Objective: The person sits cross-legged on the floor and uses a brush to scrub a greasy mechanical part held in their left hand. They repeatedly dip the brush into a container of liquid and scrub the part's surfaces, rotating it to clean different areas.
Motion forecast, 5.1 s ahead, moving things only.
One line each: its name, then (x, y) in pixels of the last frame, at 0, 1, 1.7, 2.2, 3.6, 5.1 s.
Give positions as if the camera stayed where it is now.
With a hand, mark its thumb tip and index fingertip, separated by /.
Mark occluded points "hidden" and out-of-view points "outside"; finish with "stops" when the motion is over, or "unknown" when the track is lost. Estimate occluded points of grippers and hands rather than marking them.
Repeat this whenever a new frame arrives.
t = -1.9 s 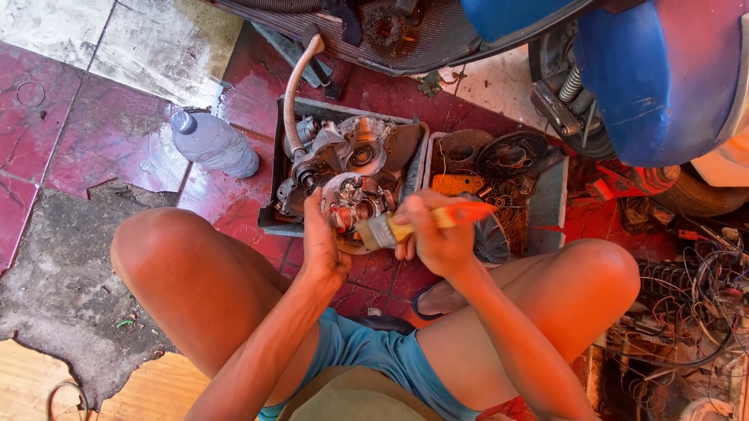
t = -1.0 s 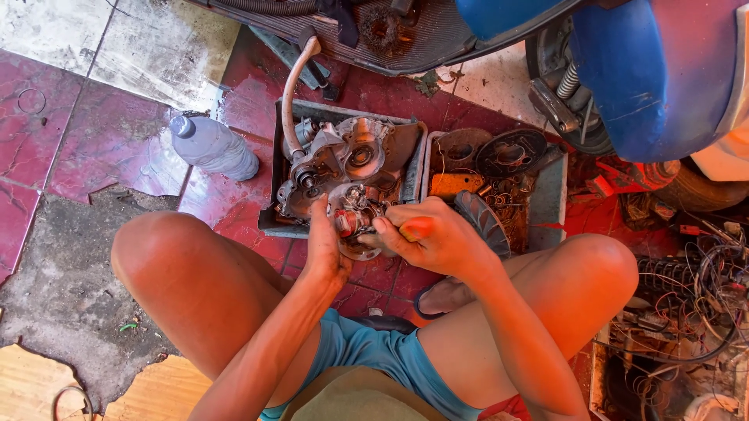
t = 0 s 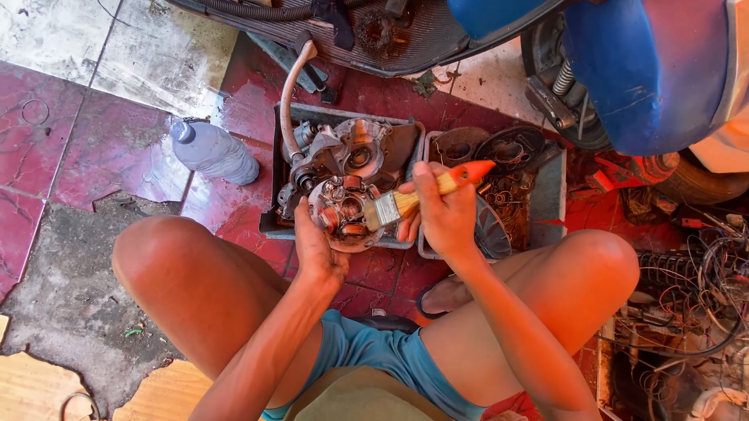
round stator plate with copper coils: (346, 213) (336, 198) (330, 200) (331, 202) (330, 202) (356, 214)
paintbrush with orange-tipped yellow handle: (426, 192) (440, 186) (411, 233) (411, 226) (420, 217) (458, 203)
left hand: (302, 188)/(343, 194) (287, 183)/(323, 178) (282, 183)/(318, 178) (285, 193)/(318, 185) (280, 193)/(318, 186) (317, 195)/(319, 188)
right hand: (417, 169)/(396, 189) (439, 165)/(418, 179) (393, 217)/(393, 233) (399, 212)/(392, 222) (420, 198)/(401, 209) (458, 180)/(435, 198)

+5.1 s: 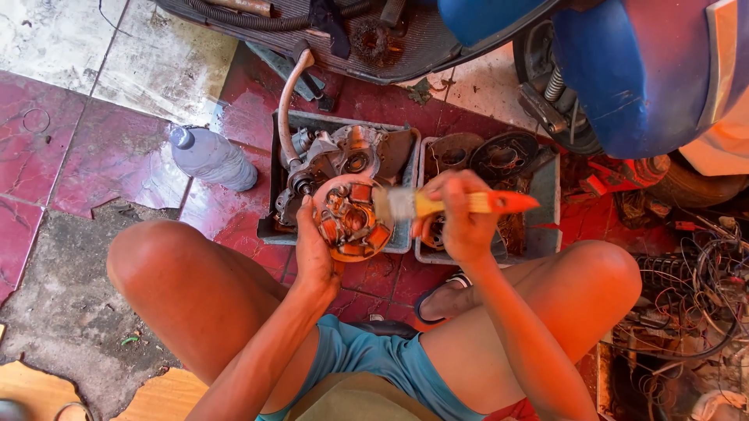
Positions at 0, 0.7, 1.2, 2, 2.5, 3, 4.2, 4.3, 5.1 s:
round stator plate with copper coils: (352, 218) (370, 230) (371, 233) (379, 243) (378, 245) (373, 242) (363, 232) (363, 233) (356, 226)
paintbrush with orange-tipped yellow handle: (451, 203) (453, 196) (448, 189) (451, 190) (442, 192) (451, 186) (466, 184) (458, 188) (448, 199)
left hand: (313, 198)/(316, 192) (344, 188)/(340, 196) (348, 203)/(347, 220) (350, 225)/(350, 270) (349, 225)/(354, 261) (345, 225)/(343, 220) (327, 215)/(347, 201) (325, 216)/(346, 199) (317, 207)/(341, 196)
right hand: (450, 181)/(429, 199) (440, 178)/(424, 189) (448, 168)/(426, 183) (453, 167)/(429, 185) (430, 170)/(418, 189) (451, 160)/(430, 184) (467, 157)/(443, 176) (459, 163)/(435, 185) (439, 174)/(425, 196)

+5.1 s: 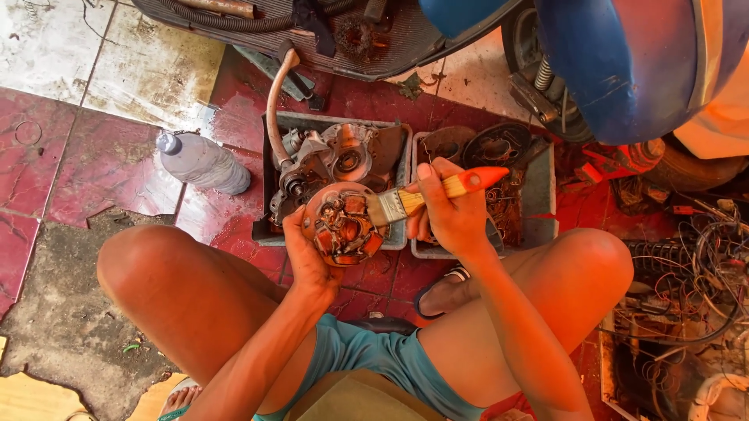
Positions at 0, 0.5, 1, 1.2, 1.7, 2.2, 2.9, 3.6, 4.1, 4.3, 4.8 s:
round stator plate with copper coils: (345, 225) (341, 221) (338, 219) (335, 220) (347, 226) (345, 226) (346, 228) (352, 232) (359, 235) stops
paintbrush with orange-tipped yellow handle: (433, 193) (428, 197) (427, 201) (435, 199) (442, 193) (449, 198) (445, 199) (451, 192) (437, 205) stops
left hand: (305, 207)/(329, 195) (299, 202)/(327, 199) (296, 202)/(323, 200) (289, 205)/(318, 203) (297, 205)/(325, 212) (299, 203)/(326, 208) (305, 203)/(328, 209) (305, 206)/(338, 209) (322, 206)/(357, 198) stops
right hand: (423, 168)/(410, 191) (424, 173)/(413, 195) (423, 178)/(413, 201) (431, 172)/(414, 196) (436, 167)/(418, 187) (449, 170)/(425, 194) (459, 170)/(436, 188) (460, 159)/(430, 185) (426, 183)/(410, 199) stops

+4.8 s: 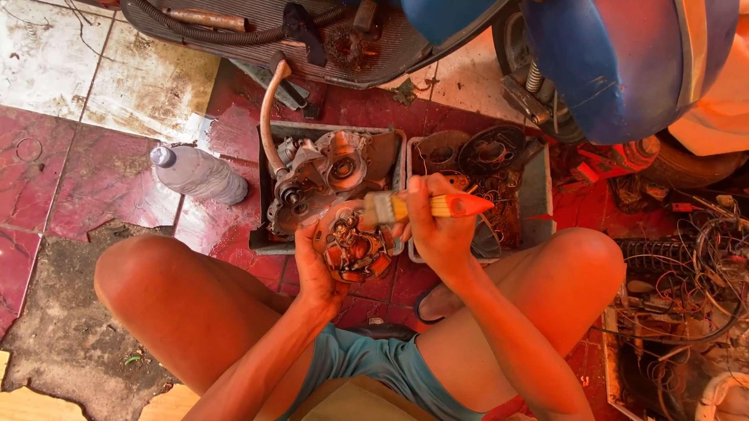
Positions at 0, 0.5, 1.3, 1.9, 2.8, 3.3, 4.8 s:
round stator plate with copper coils: (355, 242) (366, 248) (359, 241) (339, 235) (332, 233) (330, 233) (356, 240)
paintbrush with orange-tipped yellow handle: (421, 207) (422, 195) (438, 206) (385, 236) (366, 243) (367, 226) (395, 224)
left hand: (313, 214)/(348, 207) (342, 229)/(353, 227) (330, 226)/(336, 235) (313, 210)/(342, 216) (291, 229)/(323, 224) (299, 224)/(331, 223) (330, 209)/(330, 209)
right hand: (411, 185)/(398, 201) (408, 174)/(409, 203) (428, 180)/(412, 197) (369, 218)/(366, 237) (344, 229)/(352, 248) (352, 208)/(352, 233) (370, 211)/(376, 233)

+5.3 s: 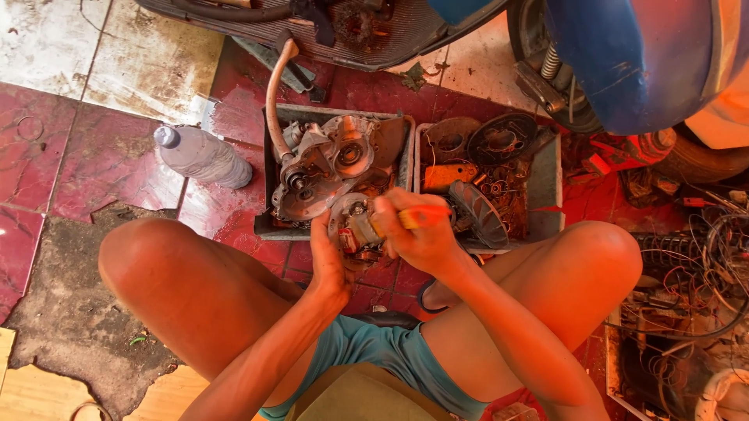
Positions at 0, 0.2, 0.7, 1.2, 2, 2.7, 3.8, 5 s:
round stator plate with copper coils: (356, 228) (350, 230) (349, 228) (350, 225) (344, 221) (356, 217) (371, 204) (383, 228)
paintbrush with orange-tipped yellow handle: (400, 220) (388, 231) (387, 237) (398, 222) (376, 235) (399, 191) (417, 179) (422, 207)
left hand: (325, 214)/(356, 218) (318, 201)/(355, 204) (313, 209)/(345, 211) (314, 203)/(348, 203) (310, 205)/(344, 210) (318, 194)/(318, 217) (332, 182)/(327, 179) (356, 217)/(360, 206)
right hand: (376, 208)/(379, 226) (368, 212)/(374, 231) (370, 221)/(374, 237) (383, 202)/(382, 229) (363, 216)/(367, 247) (397, 168)/(384, 190) (400, 158)/(403, 182) (411, 185)/(405, 209)

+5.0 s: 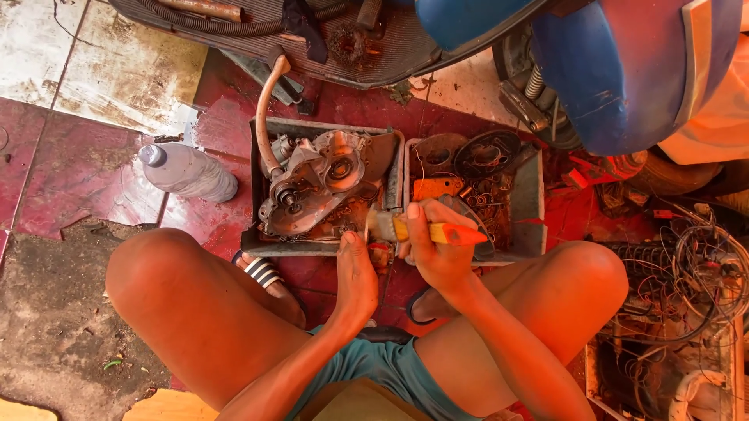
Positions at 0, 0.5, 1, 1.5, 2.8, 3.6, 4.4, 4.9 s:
round stator plate with copper coils: (378, 246) (372, 243) (364, 238) (362, 233) (344, 223) (347, 224) (353, 221) (367, 228)
paintbrush with orange-tipped yellow handle: (423, 230) (421, 230) (412, 244) (420, 241) (416, 225) (429, 214) (434, 218) (470, 203)
left hand: (351, 235)/(354, 223) (349, 227)/(345, 216) (335, 225)/(328, 214) (329, 217)/(327, 203) (302, 200)/(332, 209) (301, 198)/(334, 208) (309, 205)/(346, 208) (320, 205)/(358, 206)
right hand: (412, 209)/(406, 231) (406, 212)/(399, 228) (384, 230)/(391, 254) (401, 226)/(408, 254) (401, 205)/(393, 222) (415, 194)/(410, 220) (423, 199)/(424, 223) (465, 180)/(452, 201)

